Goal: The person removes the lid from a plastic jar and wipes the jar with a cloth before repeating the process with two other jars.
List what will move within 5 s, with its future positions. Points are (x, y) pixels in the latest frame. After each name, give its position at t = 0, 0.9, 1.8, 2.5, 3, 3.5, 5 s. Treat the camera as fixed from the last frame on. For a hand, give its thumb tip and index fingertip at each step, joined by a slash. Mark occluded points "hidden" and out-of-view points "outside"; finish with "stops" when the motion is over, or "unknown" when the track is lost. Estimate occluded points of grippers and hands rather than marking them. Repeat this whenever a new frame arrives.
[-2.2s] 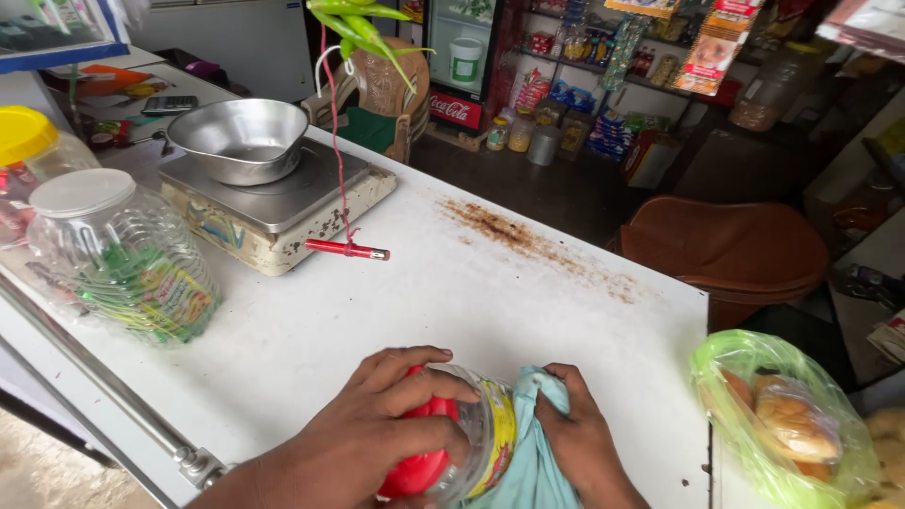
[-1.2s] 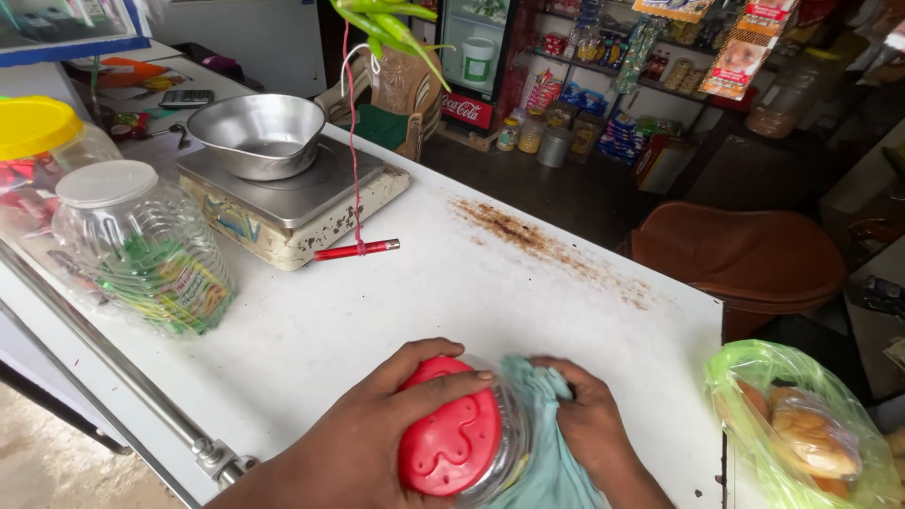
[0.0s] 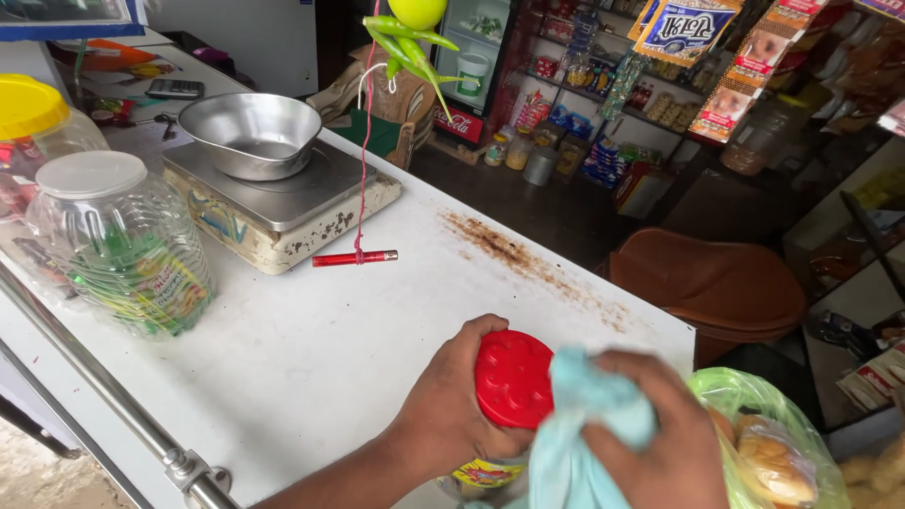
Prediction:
clear jar with red lid: (502, 417) (506, 419) (505, 417) (509, 400) (506, 399) (505, 367) (507, 411)
light blue cloth: (583, 431) (537, 463) (537, 455) (508, 447) (501, 460) (462, 419) (557, 487)
left hand: (534, 445)/(498, 321) (525, 448)/(508, 322) (507, 440)/(501, 340) (504, 441)/(495, 339) (495, 433)/(491, 338) (498, 418)/(497, 339) (513, 450)/(498, 345)
right hand: (575, 429)/(582, 371) (542, 466)/(561, 395) (551, 473)/(549, 389) (522, 467)/(533, 383) (511, 490)/(526, 414) (474, 439)/(493, 366) (570, 441)/(566, 417)

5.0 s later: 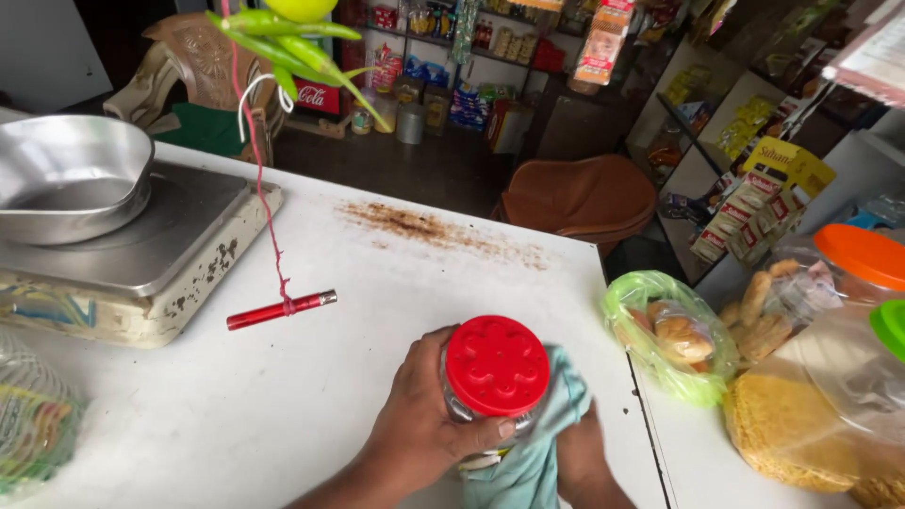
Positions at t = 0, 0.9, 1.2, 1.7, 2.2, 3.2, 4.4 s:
clear jar with red lid: (492, 393) (480, 378) (486, 354) (462, 384) (445, 398) (449, 445) (454, 423)
light blue cloth: (540, 431) (502, 455) (515, 422) (507, 415) (494, 418) (505, 455) outside
left hand: (512, 429)/(459, 332) (529, 371)/(485, 287) (529, 374)/(494, 300) (466, 397)/(503, 340) (444, 409)/(485, 386) (475, 481)/(480, 403) (483, 429)/(487, 344)
right hand: (540, 388)/(528, 367) (534, 394)/(532, 372) (520, 352)/(529, 328) (498, 337)/(496, 317) (477, 341)/(467, 322) (441, 388)/(423, 369) outside/(538, 417)

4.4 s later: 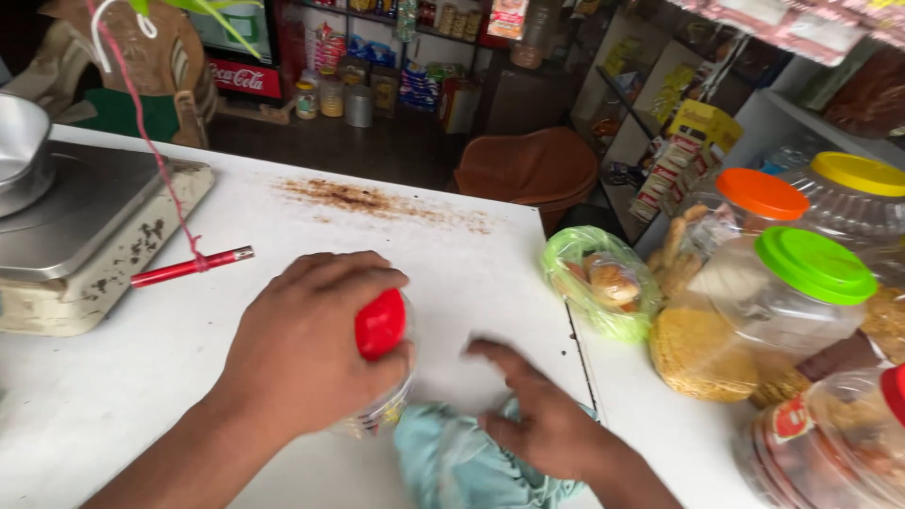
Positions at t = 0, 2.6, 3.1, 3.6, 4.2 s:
light blue cloth: (467, 455) hidden hidden hidden (370, 291)
ribbed clear jar with white lid and green packets: hidden (60, 343) (344, 304) (368, 313) hidden
left hand: (403, 356)/(405, 281) (112, 359)/outside (345, 356)/(292, 261) (373, 353)/(323, 268) (340, 324)/(321, 282)

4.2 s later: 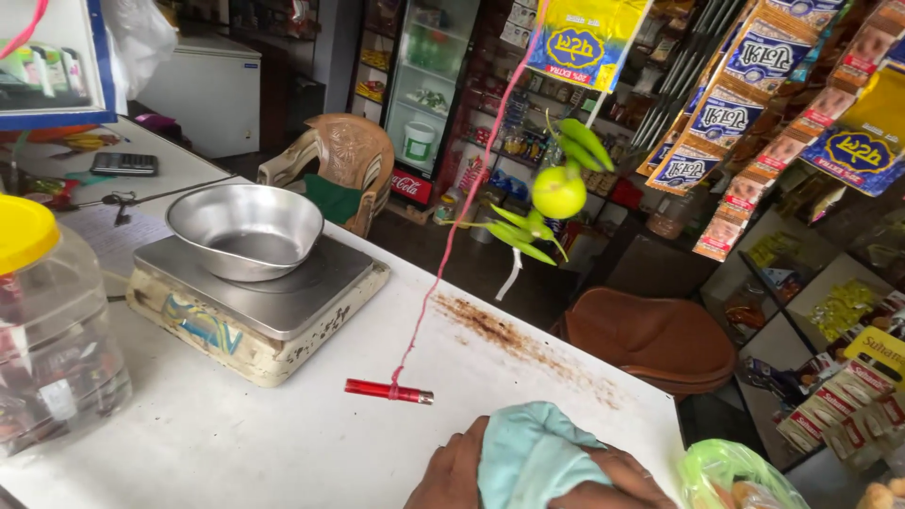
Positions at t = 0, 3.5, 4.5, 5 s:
light blue cloth: (534, 455) outside outside outside
ribbed clear jar with white lid and green packets: hidden (527, 470) (521, 490) (532, 495)
left hand: (486, 473)/(477, 420) (577, 461)/(567, 394) (557, 485)/(546, 402) (555, 482)/(543, 405)
right hand: (566, 496)/(554, 457) outside unknown

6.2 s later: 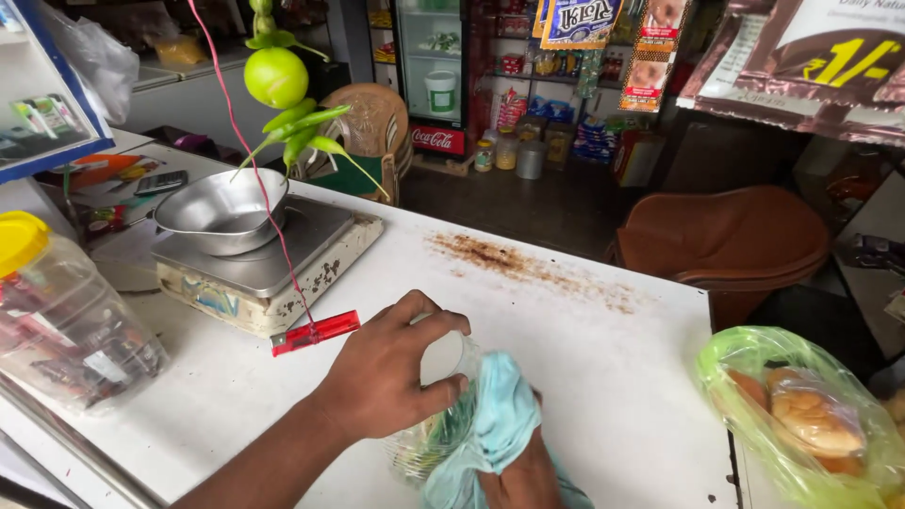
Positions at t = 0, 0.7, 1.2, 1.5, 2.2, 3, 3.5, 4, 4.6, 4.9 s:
light blue cloth: (485, 458) (475, 444) (425, 472) (483, 432) (429, 484) (524, 449) (504, 444) (500, 439) (527, 442) (410, 488)
ribbed clear jar with white lid and green packets: (438, 410) (423, 461) (431, 426) (420, 448) (434, 434) (432, 441) (424, 453) (422, 446) (437, 450) (455, 432)
left hand: (457, 386)/(463, 331) outside/(413, 459) outside/(367, 500) outside/(352, 480) (349, 502)/(340, 504) outside outside outside/(351, 443) outside/(388, 501) outside

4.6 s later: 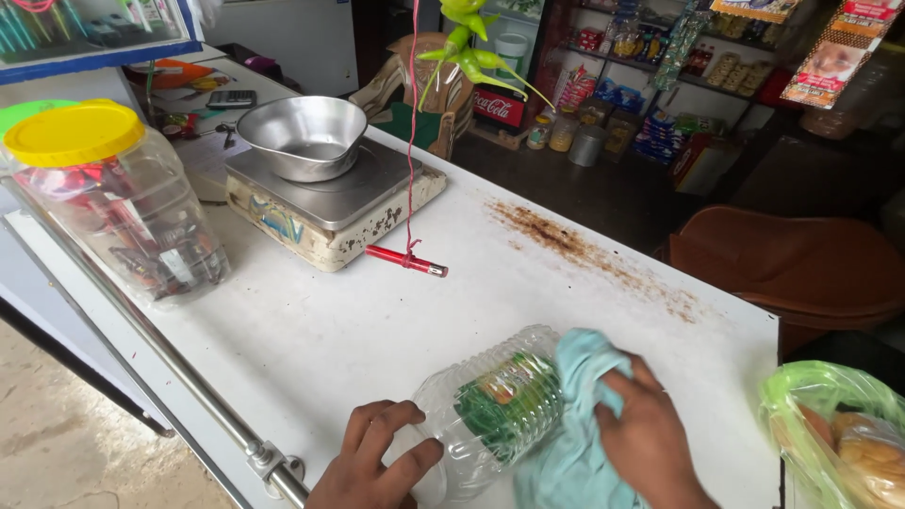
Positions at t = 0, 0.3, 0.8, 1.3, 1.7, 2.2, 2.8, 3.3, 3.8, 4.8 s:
light blue cloth: (577, 417) (461, 439) (570, 406) (565, 424) (437, 417) (565, 409) (564, 408) (552, 421) (565, 420) (433, 432)
ribbed clear jar with white lid and green packets: (488, 407) (509, 393) (486, 422) (469, 410) (485, 383) (465, 404) (471, 408) (463, 418) (479, 420) (495, 383)
left hand: (405, 487)/(436, 447) (410, 481)/(429, 462) (412, 495)/(439, 460) (431, 471)/(410, 377) (408, 493)/(421, 429) (406, 485)/(434, 461) (421, 487)/(441, 454) (430, 500)/(420, 402) (416, 494)/(440, 469) (420, 488)/(424, 415)
right hand: (592, 414)/(583, 376) (495, 477)/(470, 431) (563, 365)/(553, 336) (556, 362)/(565, 337) (452, 433)/(441, 395) (545, 353)/(543, 328) (541, 338)/(548, 315) (542, 366)/(546, 344) (565, 387)/(567, 363) (449, 482)/(448, 462)

